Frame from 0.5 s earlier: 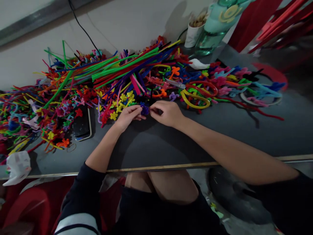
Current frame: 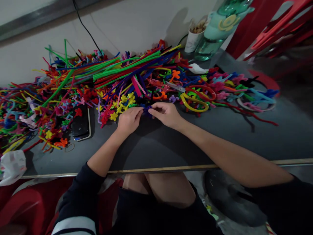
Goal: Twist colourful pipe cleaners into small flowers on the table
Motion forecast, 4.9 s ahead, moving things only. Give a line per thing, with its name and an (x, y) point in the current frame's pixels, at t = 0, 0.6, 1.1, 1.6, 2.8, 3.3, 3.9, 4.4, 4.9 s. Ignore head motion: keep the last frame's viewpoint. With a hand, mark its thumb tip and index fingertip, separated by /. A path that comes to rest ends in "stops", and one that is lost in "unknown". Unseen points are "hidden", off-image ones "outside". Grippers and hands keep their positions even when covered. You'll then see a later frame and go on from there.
purple pipe cleaner flower: (146, 110) (148, 113) (150, 116) (149, 116) (146, 111) (146, 110) (153, 126) (155, 128) (147, 110)
left hand: (142, 111)/(144, 110) (142, 116)/(149, 111) (142, 118)/(148, 115) (143, 118)/(146, 120) (143, 109)/(143, 110) (147, 110)/(146, 113) (154, 124)/(152, 131) (151, 122)/(152, 131) (149, 110)/(148, 109)
right hand: (147, 111)/(149, 113) (146, 117)/(147, 116) (147, 119)/(149, 121) (149, 120)/(147, 119) (148, 114)/(147, 115) (151, 112)/(146, 114) (153, 127)/(150, 132) (153, 125)/(151, 130) (153, 108)/(146, 95)

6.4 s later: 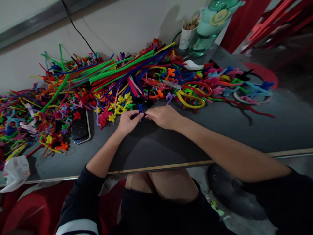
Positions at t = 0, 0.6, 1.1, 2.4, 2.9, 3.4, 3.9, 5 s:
purple pipe cleaner flower: (144, 116) (144, 116) (144, 116) (143, 111) (143, 112) (144, 113) (144, 114) (140, 109)
left hand: (144, 114)/(143, 118) (144, 114)/(144, 119) (144, 114)/(145, 118) (142, 111)/(141, 111) (144, 113)/(143, 111) (144, 113)/(144, 112) (143, 113)/(144, 113) (141, 109)/(140, 107)
right hand: (146, 116)/(147, 119) (148, 116)/(146, 118) (149, 116)/(146, 118) (146, 115)/(145, 112) (146, 115)/(145, 112) (147, 114)/(148, 115) (148, 114)/(147, 115) (145, 117)/(144, 112)

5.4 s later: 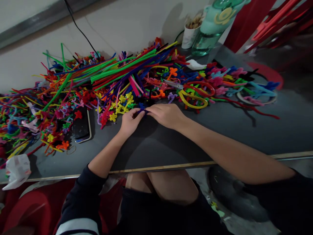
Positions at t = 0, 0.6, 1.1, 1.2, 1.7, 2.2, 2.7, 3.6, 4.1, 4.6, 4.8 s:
left hand: (144, 112)/(144, 113) (144, 116)/(146, 117) (144, 115)/(145, 117) (144, 115)/(145, 116) (143, 109)/(142, 106) (142, 111)/(142, 111) (145, 112)/(145, 115) (145, 113)/(145, 117) (142, 110)/(142, 109) (145, 112)/(145, 113) (146, 113)/(146, 114)
right hand: (148, 112)/(145, 109) (147, 116)/(148, 115) (150, 115)/(148, 117) (151, 115)/(148, 116) (149, 110)/(150, 111) (147, 116)/(149, 114) (148, 113)/(149, 111) (150, 114)/(151, 117) (149, 115)/(150, 111) (149, 112)/(149, 112) (149, 113)/(149, 113)

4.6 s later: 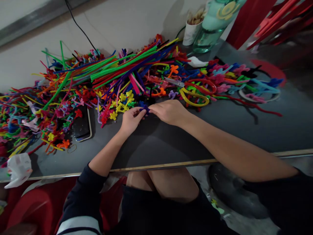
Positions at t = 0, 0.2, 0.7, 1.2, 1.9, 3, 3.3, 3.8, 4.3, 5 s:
right hand: (149, 110)/(149, 110) (150, 111)/(149, 111) (151, 114)/(154, 117) (152, 108)/(151, 108) (147, 112)/(149, 111) (148, 112)/(148, 114) (148, 108)/(149, 108) (145, 108)/(146, 105) (144, 111)/(148, 110) (147, 114)/(152, 111)

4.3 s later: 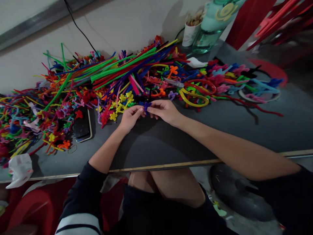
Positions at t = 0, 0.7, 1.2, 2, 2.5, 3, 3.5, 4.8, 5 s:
left hand: (145, 108)/(145, 111) (149, 114)/(147, 114) (148, 113)/(147, 112) (145, 108)/(146, 107) (147, 109)/(146, 112) (148, 112)/(147, 113) (151, 116)/(144, 115) (146, 109)/(146, 108) (148, 111)/(146, 110)
right hand: (144, 111)/(147, 111) (146, 115)/(152, 112) (148, 112)/(153, 111) (147, 107)/(148, 105) (145, 109)/(145, 107) (146, 111)/(145, 109) (146, 115)/(146, 114) (145, 109)/(146, 108) (144, 111)/(145, 110)

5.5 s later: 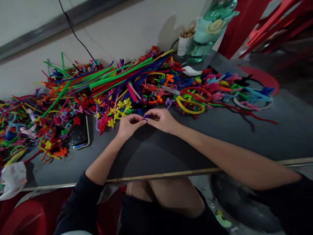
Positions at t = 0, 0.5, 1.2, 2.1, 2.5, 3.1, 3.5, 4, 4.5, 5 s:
left hand: (148, 121)/(143, 120) (144, 117)/(143, 116) (144, 118)/(143, 118) (146, 121)/(142, 121) (148, 122)/(143, 123) (146, 121)/(145, 124) (144, 120)/(145, 126) (147, 122)/(144, 125) (150, 126)/(140, 128) (147, 118)/(140, 120)
right hand: (144, 120)/(143, 119) (144, 116)/(144, 112) (142, 119)/(144, 117) (142, 119)/(142, 118) (143, 117)/(140, 115) (144, 120)/(143, 118) (144, 121)/(144, 118) (143, 122)/(144, 119) (144, 124)/(144, 123) (144, 122)/(139, 117)

